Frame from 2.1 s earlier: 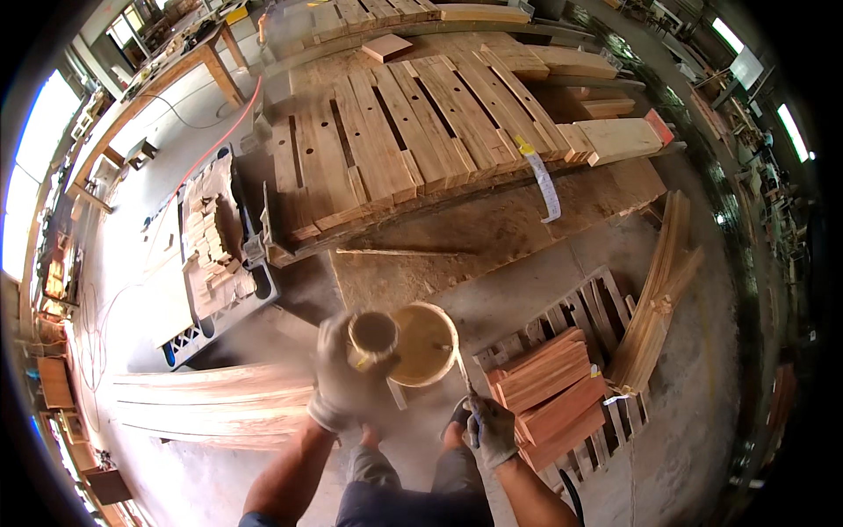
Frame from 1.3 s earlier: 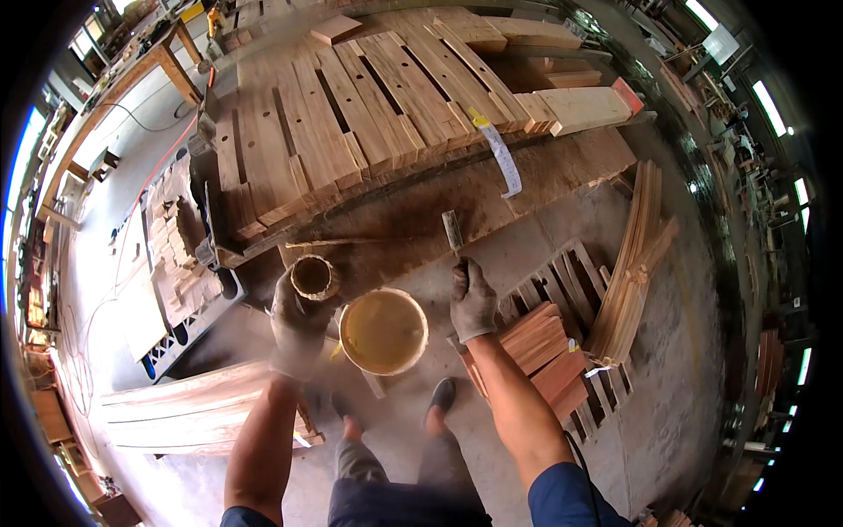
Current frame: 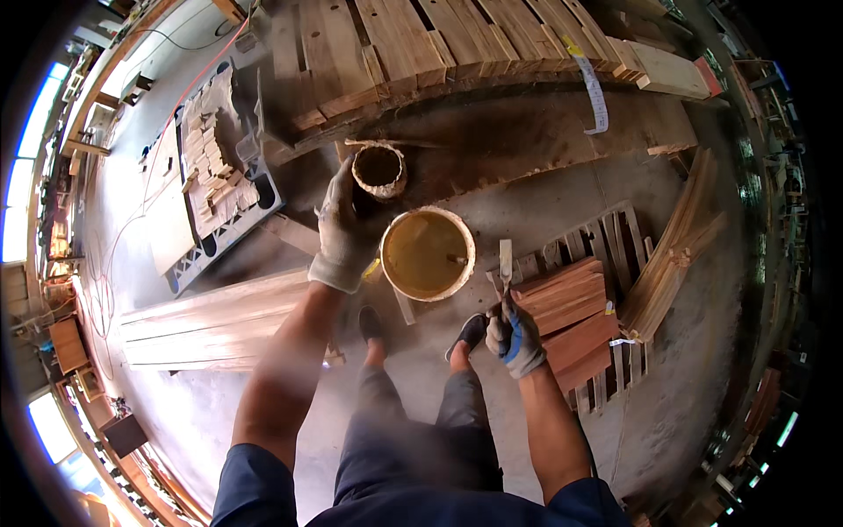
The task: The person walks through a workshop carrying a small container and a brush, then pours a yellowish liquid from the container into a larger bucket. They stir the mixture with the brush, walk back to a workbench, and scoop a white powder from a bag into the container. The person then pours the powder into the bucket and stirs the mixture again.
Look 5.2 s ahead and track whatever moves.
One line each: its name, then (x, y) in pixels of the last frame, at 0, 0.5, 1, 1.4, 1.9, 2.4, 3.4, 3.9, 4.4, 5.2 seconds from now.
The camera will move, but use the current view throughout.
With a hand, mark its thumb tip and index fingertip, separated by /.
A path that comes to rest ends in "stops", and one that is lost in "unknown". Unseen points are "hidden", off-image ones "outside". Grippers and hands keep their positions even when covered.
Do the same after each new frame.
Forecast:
narrow flat metal scraper: (506, 265) (422, 292) hidden hidden hidden hidden (410, 274) stops
long thin wooden stick: (402, 144) (402, 144) (418, 145) (499, 178) (474, 342) (471, 324) (451, 273) (455, 270) (443, 271) (442, 272)
left hand: (394, 201)/(358, 155) (435, 313)/(449, 321) (403, 322)/(416, 328) (421, 350)/(427, 339) (421, 348)/(422, 335) (415, 335)/(417, 329) (412, 278)/(413, 284) (421, 278)/(419, 280) (410, 282)/(416, 279) (410, 279)/(414, 280)
right hand: (507, 299)/(490, 313) (429, 344)/(430, 342) (478, 160)/(477, 158) (539, 234)/(548, 227) (477, 353)/(468, 342) (482, 327)/(478, 323) (453, 284)/(453, 283) (456, 276)/(455, 276) (447, 286)/(448, 284) (438, 282)/(439, 277)

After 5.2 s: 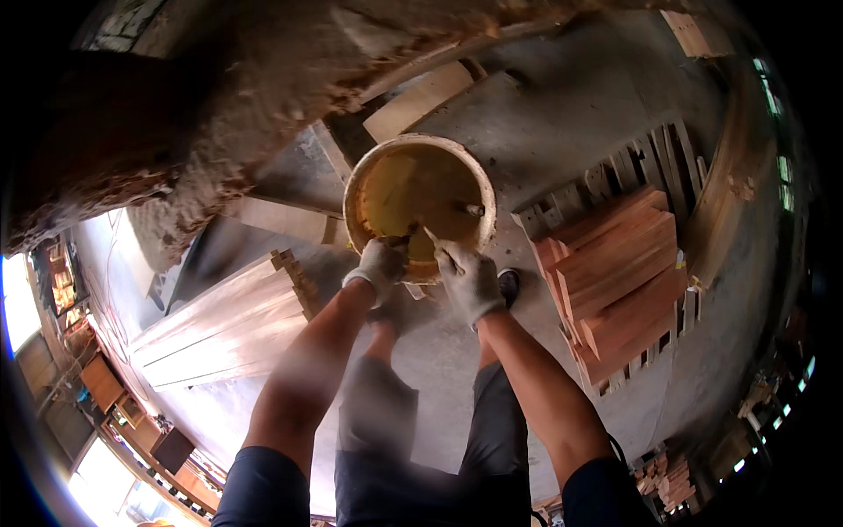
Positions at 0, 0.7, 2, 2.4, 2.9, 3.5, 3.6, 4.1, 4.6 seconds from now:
narrow flat metal scraper: (407, 237) (399, 238) hidden (403, 249) (390, 254) (404, 240) stops

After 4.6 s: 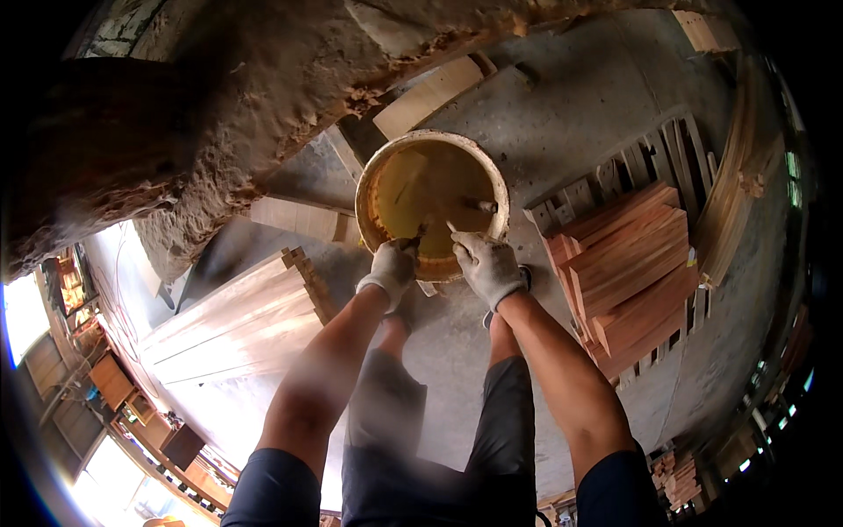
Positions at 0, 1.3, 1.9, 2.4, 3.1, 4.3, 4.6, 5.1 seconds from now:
narrow flat metal scraper: (419, 236) (419, 236) (418, 235) (419, 235) (417, 222) (418, 238) (411, 234) (433, 226)
long thin wooden stick: (456, 233) (460, 240) (455, 239) (455, 242) (471, 235) (453, 229) (466, 237) (476, 228)
right hand: (455, 249)/(454, 237) (458, 253)/(457, 245) (456, 255)/(455, 245) (457, 253)/(456, 247) (470, 246)/(470, 236) (469, 262)/(466, 250) (468, 249)/(469, 243) (489, 241)/(487, 235)

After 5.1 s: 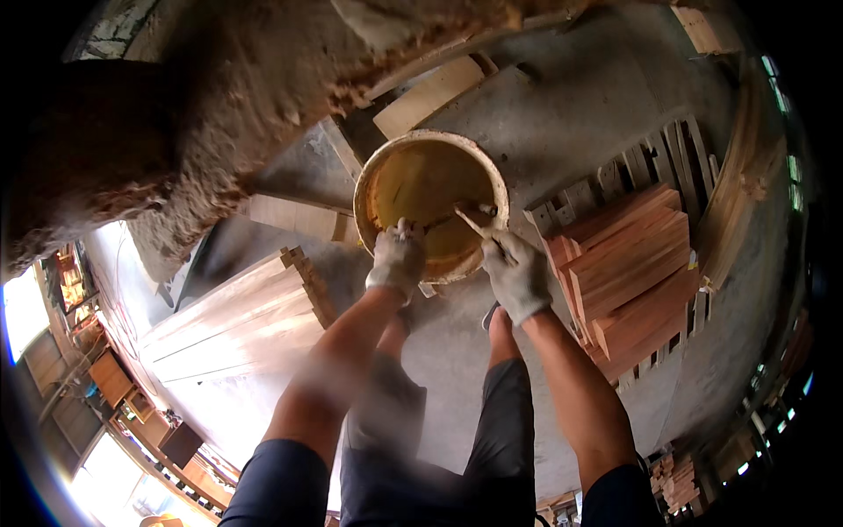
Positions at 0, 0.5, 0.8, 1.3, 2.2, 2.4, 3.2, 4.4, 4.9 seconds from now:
narrow flat metal scraper: (433, 225) (425, 232) (421, 232) (421, 237) (410, 238) (409, 229) (413, 238) (431, 213) (474, 254)
long thin wooden stick: (477, 228) (487, 233) (490, 244) (460, 254) (464, 249) (478, 243) (481, 245) (474, 226) (410, 284)
left hand: (409, 245)/(413, 229) (388, 273)/(398, 241) (386, 272)/(395, 242) (386, 274)/(398, 245) (382, 270)/(390, 243) (382, 262)/(387, 239) (399, 255)/(402, 244) (428, 230)/(427, 216) (425, 326)/(428, 281)
right hand: (490, 241)/(487, 235) (502, 266)/(498, 253) (501, 267)/(497, 253) (493, 269)/(486, 262) (487, 265)/(482, 261) (495, 260)/(491, 254) (487, 254)/(485, 249) (468, 229)/(470, 231) (451, 307)/(438, 299)

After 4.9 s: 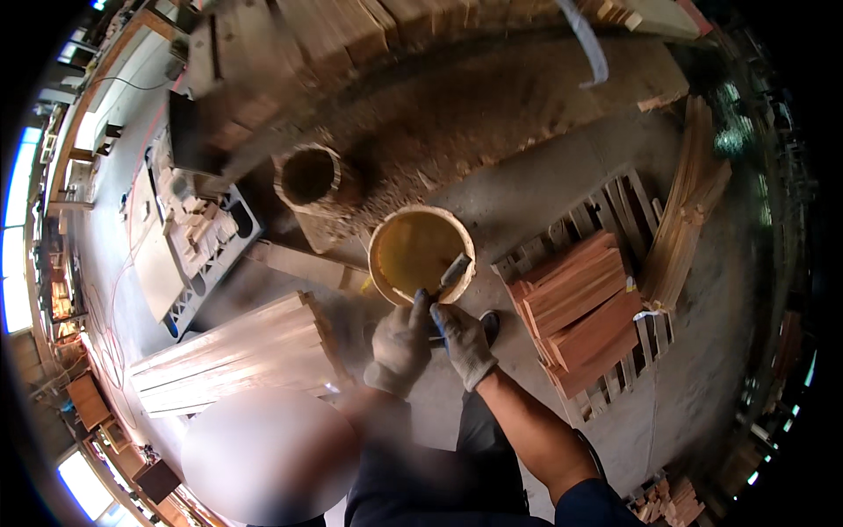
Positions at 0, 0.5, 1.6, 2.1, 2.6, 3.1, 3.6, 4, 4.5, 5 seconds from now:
small glue-crusted cup: (316, 182) (316, 182) (233, 456) (244, 474) (242, 478) (230, 490) outside outside outside outside
narrow flat metal scraper: (450, 277) (511, 279) (580, 420) (578, 467) outside outside (448, 516) (368, 487) (219, 458) (189, 448)
long thin wooden stick: (412, 298) (463, 295) (598, 429) hidden hidden hidden hidden hidden hidden hidden
left hand: (422, 322)/(425, 290) (362, 239)/(296, 185) (263, 436)/(238, 419) (266, 456)/(248, 450) (255, 463)/(245, 458) (222, 472)/(223, 476) (213, 511)/(207, 510) (204, 521)/(200, 518) outside (220, 521)/(221, 524)
right hand: (438, 309)/(429, 309) (475, 323)/(467, 328) (559, 457)/(566, 448) (562, 479)/(563, 480) outside outside (439, 518)/(442, 516) (370, 494)/(372, 492) (229, 471)/(236, 468) (197, 460)/(202, 457)

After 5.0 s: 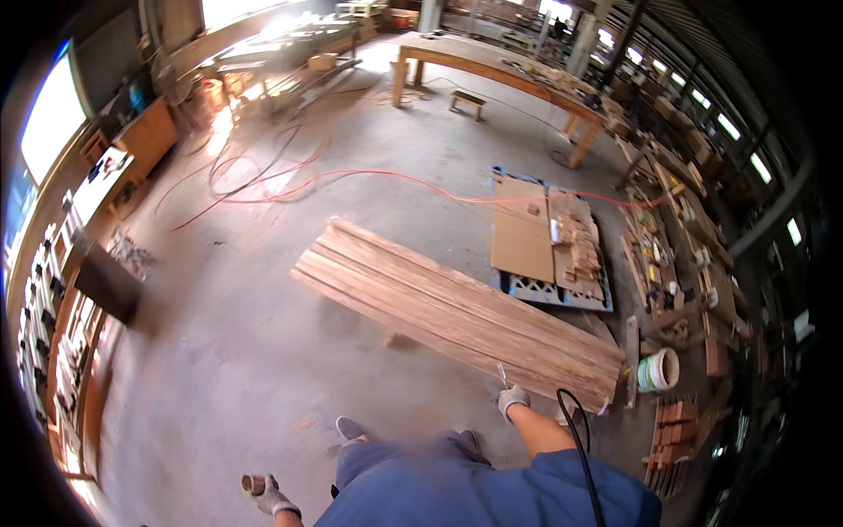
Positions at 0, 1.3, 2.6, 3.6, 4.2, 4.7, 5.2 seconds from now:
small glue-crusted cup: (254, 485) (161, 311) (262, 129) (355, 85) (425, 61) (453, 53) (473, 53)
narrow flat metal scraper: (503, 375) (351, 257) (382, 174) (459, 127) (472, 136) (503, 132) (535, 119)
left hand: (268, 475)/(251, 476) (173, 307)/(162, 312) (271, 131)/(264, 131) (361, 90)/(357, 86) (430, 65)/(428, 63) (457, 57)/(455, 55) (478, 57)/(476, 55)
right hand: (503, 393)/(511, 394) (349, 271)/(355, 276) (373, 178)/(373, 184) (452, 127)/(451, 133) (465, 134)/(463, 139) (498, 130)/(497, 134) (526, 118)/(528, 122)

